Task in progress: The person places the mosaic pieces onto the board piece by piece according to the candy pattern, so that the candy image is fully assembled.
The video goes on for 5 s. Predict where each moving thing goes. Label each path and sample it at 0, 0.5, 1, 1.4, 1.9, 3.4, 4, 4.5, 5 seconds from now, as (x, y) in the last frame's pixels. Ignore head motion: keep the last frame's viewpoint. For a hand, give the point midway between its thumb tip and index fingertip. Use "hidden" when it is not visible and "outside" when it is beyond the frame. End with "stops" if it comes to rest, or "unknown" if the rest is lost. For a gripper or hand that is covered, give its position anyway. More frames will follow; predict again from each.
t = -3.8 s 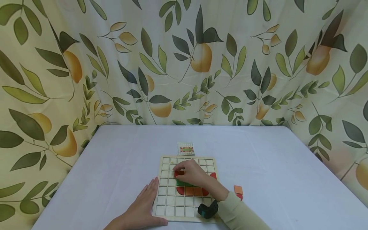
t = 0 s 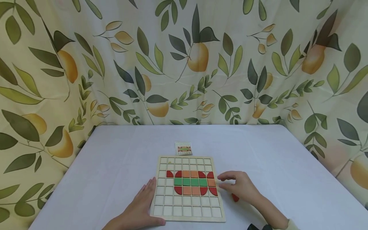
orange square tile: (235, 188) (235, 188) (235, 188) (235, 188) (235, 186) (218, 177) (199, 174) (187, 176) (177, 181)
right hand: (224, 181) (236, 186) (241, 187) (240, 187) (241, 186) (223, 178) (204, 173) (191, 176) (182, 180)

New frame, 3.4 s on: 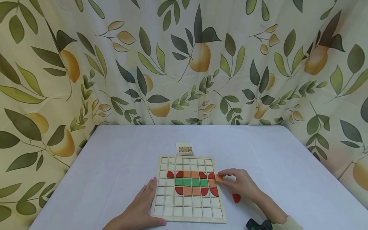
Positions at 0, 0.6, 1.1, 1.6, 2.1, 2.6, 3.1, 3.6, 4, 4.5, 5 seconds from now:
orange square tile: (219, 178) (200, 175) (188, 177) (178, 181) (173, 181) stops
right hand: (224, 178) (205, 174) (192, 176) (183, 181) (178, 182) (176, 182) (176, 182) (180, 181) (201, 180) (226, 186) (242, 195)

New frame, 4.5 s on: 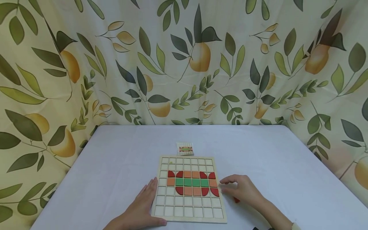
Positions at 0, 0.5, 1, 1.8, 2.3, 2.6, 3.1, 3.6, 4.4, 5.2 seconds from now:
red quarter-circle tile: (236, 200) (237, 197) (237, 198) (232, 193) (215, 187) (203, 189) (188, 189) (178, 189) (174, 191) (170, 190)
right hand: (227, 186) (242, 195) (241, 198) (236, 193) (219, 186) (208, 189) (192, 190) (181, 191) (179, 192) (176, 190)

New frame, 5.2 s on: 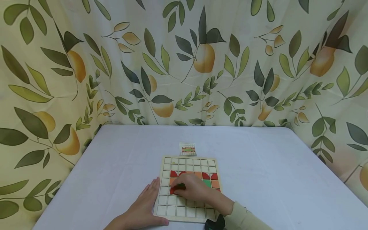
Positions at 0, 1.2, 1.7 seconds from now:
right hand: (178, 190) (179, 190) (218, 189)

